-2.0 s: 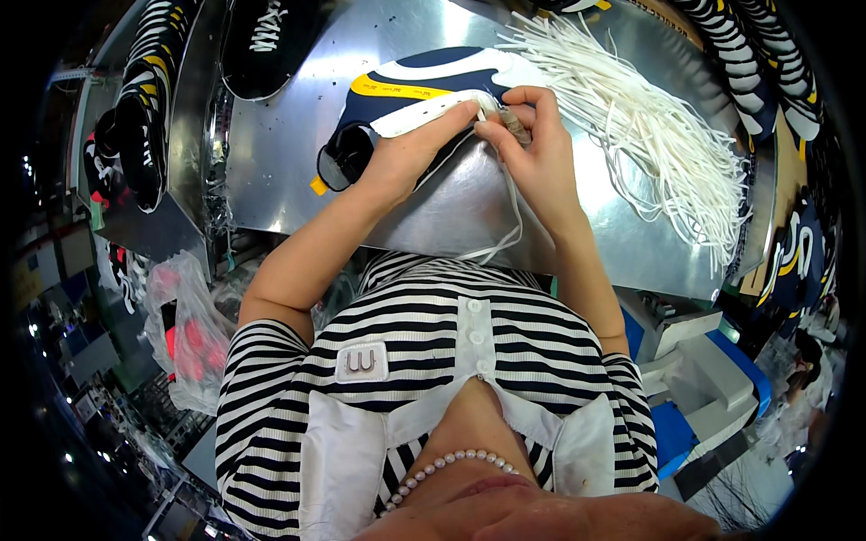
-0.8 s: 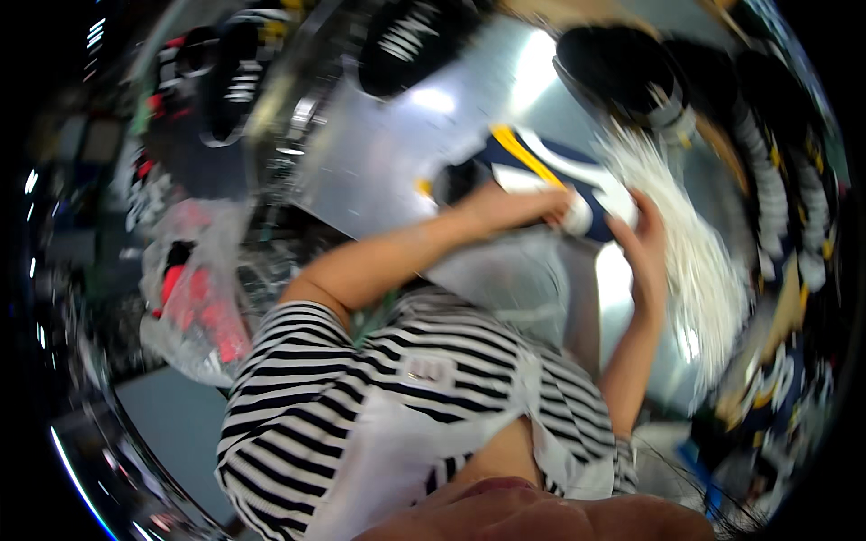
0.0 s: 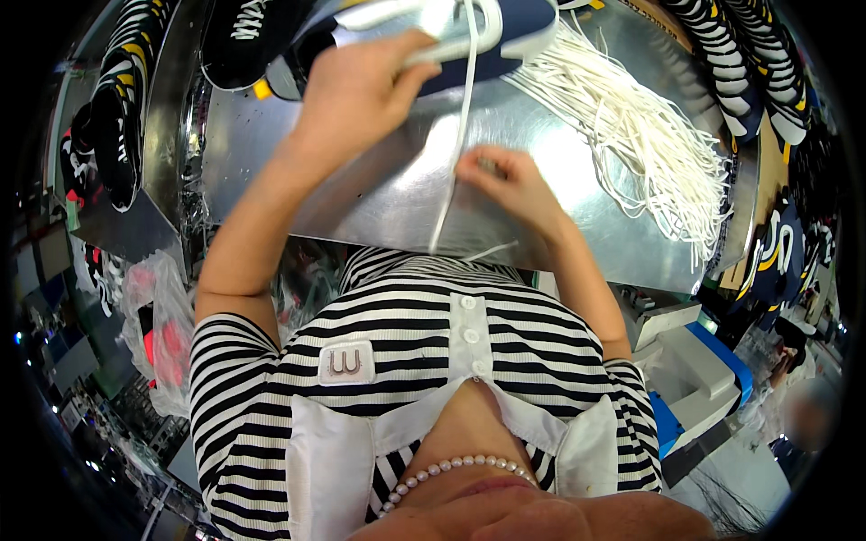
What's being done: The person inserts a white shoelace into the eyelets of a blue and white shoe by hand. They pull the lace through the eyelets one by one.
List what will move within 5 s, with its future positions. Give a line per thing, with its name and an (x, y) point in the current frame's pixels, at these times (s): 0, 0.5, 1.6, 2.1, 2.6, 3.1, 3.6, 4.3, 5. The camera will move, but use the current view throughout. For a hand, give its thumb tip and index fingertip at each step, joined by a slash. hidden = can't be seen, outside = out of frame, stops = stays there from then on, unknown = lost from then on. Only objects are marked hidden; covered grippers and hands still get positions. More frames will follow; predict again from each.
navy, white and yellow shoe upper: (426, 38) (459, 15) (437, 118) (439, 121) (445, 126) (423, 112) (424, 112) (442, 115) (482, 114)
white shoelace: (468, 101) (508, 45) (492, 132) (489, 136) (495, 136) (451, 183) (459, 175) (464, 165) (512, 147)
small lacing hook tool: (490, 166) (530, 81) (520, 112) (517, 162) (527, 147) (538, 131) (549, 114) (549, 128) (580, 134)
left hand: (431, 67)/(427, 43) (494, 44)/(505, 8) (475, 132)/(466, 121) (473, 126)/(457, 118) (466, 142)/(473, 127) (425, 156)/(440, 149) (459, 139)/(452, 139) (445, 109)/(445, 102) (447, 85)/(447, 78)
right hand: (461, 178)/(461, 182) (482, 80)/(484, 70) (492, 108)/(493, 91) (496, 157)/(501, 151) (490, 150)/(500, 142) (571, 174)/(575, 159) (495, 118)/(537, 89) (512, 122)/(528, 111) (552, 126)/(573, 111)

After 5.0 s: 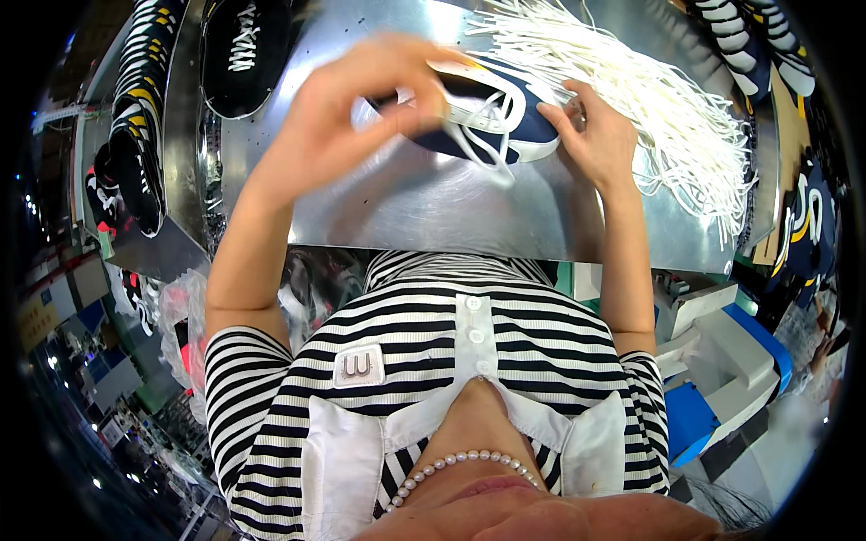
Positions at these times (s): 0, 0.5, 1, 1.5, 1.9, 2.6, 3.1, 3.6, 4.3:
navy, white and yellow shoe upper: (460, 108) (457, 104) (448, 114) (454, 113) (452, 112) (444, 118) (455, 122) (456, 123) (442, 135)
white shoelace: (482, 135) (502, 117) (492, 142) (493, 141) (493, 143) (473, 88) (493, 118) (492, 126) (469, 145)
small lacing hook tool: (574, 112) (540, 91) (515, 98) (532, 119) hidden hidden (517, 137) hidden hidden
left hand: (405, 87)/(404, 80) (456, 84)/(450, 73) (482, 97)/(469, 110) (480, 108)/(468, 112) (470, 109)/(470, 127) (194, 84)/(185, 77) (463, 133)/(457, 112) (466, 144)/(463, 124) (452, 169)/(455, 161)
right hand: (542, 108)/(564, 90) (501, 87)/(498, 83) (484, 104)/(503, 84) (510, 115)/(516, 114) (506, 106)/(509, 106) (501, 72)/(500, 70) (506, 133)/(507, 120) (488, 146)/(502, 137) (474, 145)/(469, 135)

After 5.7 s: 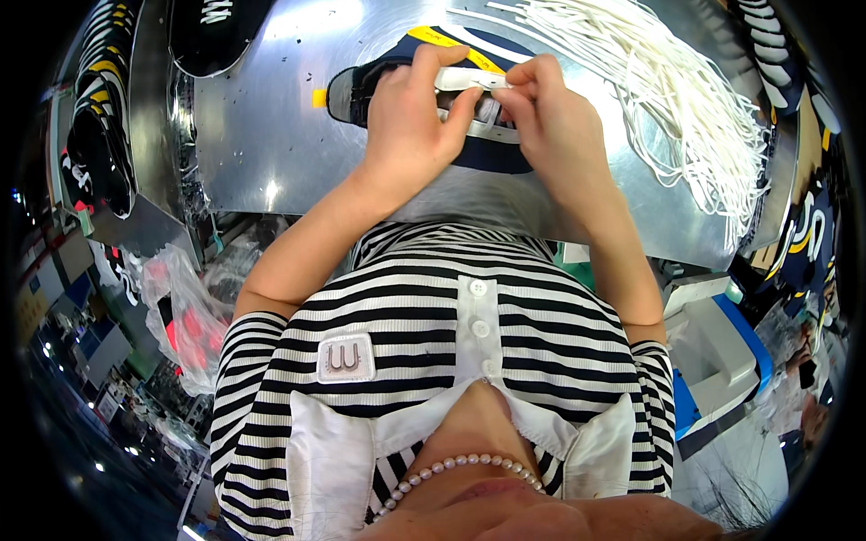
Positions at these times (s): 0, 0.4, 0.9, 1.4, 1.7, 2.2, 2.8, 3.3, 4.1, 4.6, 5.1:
navy, white and yellow shoe upper: (457, 100) (468, 96) (481, 87) (473, 43) (495, 48) (476, 59) (475, 61) (479, 66) (465, 85) (476, 94) (476, 100)
white shoelace: (495, 97) (514, 107) (519, 91) (513, 48) (547, 63) (530, 64) (532, 69) (537, 75) (495, 105) (510, 108) (524, 112)
small lacing hook tool: hidden (571, 115) (567, 117) (569, 110) (570, 106) (577, 79) (561, 101) (542, 111) hidden hidden (574, 130)
left hand: (471, 96)/(460, 56) (466, 85)/(462, 43) (468, 88)/(469, 58) (491, 68)/(486, 44) (520, 99)/(527, 73) (499, 79)/(496, 60) (510, 86)/(490, 65) (514, 101)/(500, 79) (478, 109)/(486, 104) (485, 130)/(495, 115) (489, 124)/(494, 93)
right hand: (498, 91)/(515, 86) (540, 107)/(557, 97) (543, 114)/(559, 99) (533, 214)/(528, 201) (530, 100)/(527, 94) (542, 70)/(538, 60) (542, 96)/(557, 83) (535, 109)/(547, 108) (517, 96)/(517, 81) unknown

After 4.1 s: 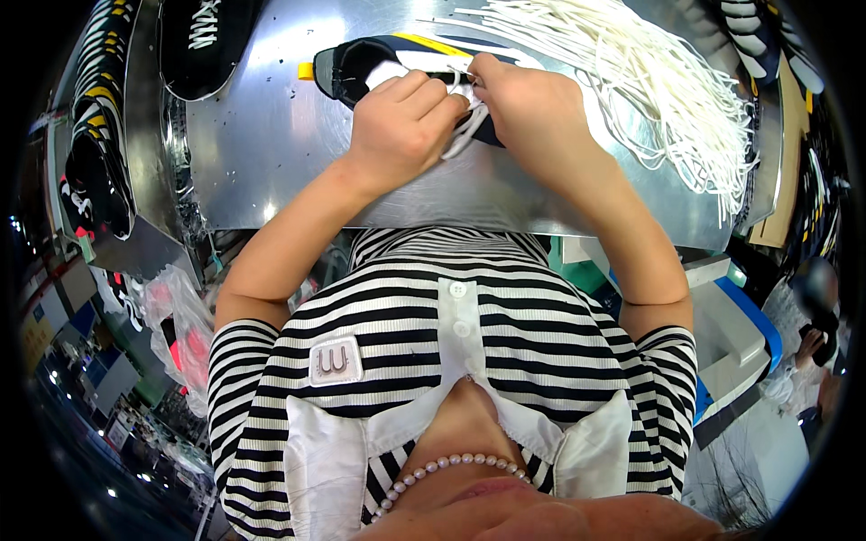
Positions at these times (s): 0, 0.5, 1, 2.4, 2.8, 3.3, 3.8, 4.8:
white shoelace: (467, 105) (481, 107) (496, 109) (488, 79) (484, 112) (480, 119) (481, 105) (480, 89)
small lacing hook tool: hidden hidden (546, 121) (522, 7) (525, 117) (525, 104) (519, 118) (505, 146)
left hand: (451, 110)/(457, 104) (460, 131)/(467, 114) (462, 124)/(463, 94) (475, 70)/(454, 51) (481, 87)/(447, 55) (474, 101)/(449, 60) (449, 87)/(450, 45) (462, 60)/(467, 38)

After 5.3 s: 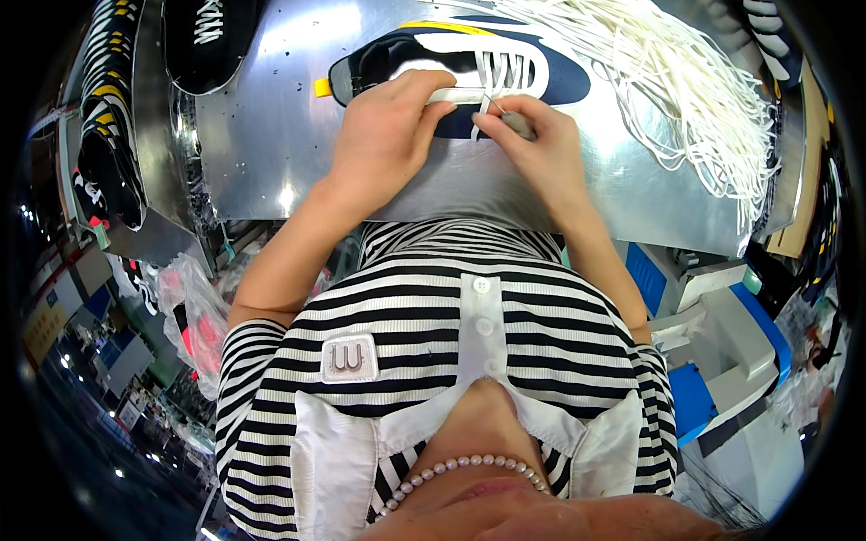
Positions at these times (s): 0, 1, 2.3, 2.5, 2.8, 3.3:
navy, white and yellow shoe upper: (457, 78) (460, 77) (469, 90) (464, 86) (308, 75) (215, 15)
white shoelace: (492, 81) (500, 75) (499, 76) (498, 74) (384, 82) (198, 39)
small lacing hook tool: (517, 124) (511, 120) (514, 102) (504, 99) (514, 60) outside
left hand: (447, 107)/(448, 75) (470, 109)/(460, 81) (420, 131)/(421, 103) (408, 154)/(400, 125) (284, 93)/(275, 53) outside
right hand: (488, 119)/(491, 114) (503, 117)/(511, 120) (506, 108)/(509, 97) (503, 109)/(502, 94) (498, 55)/(499, 43) outside

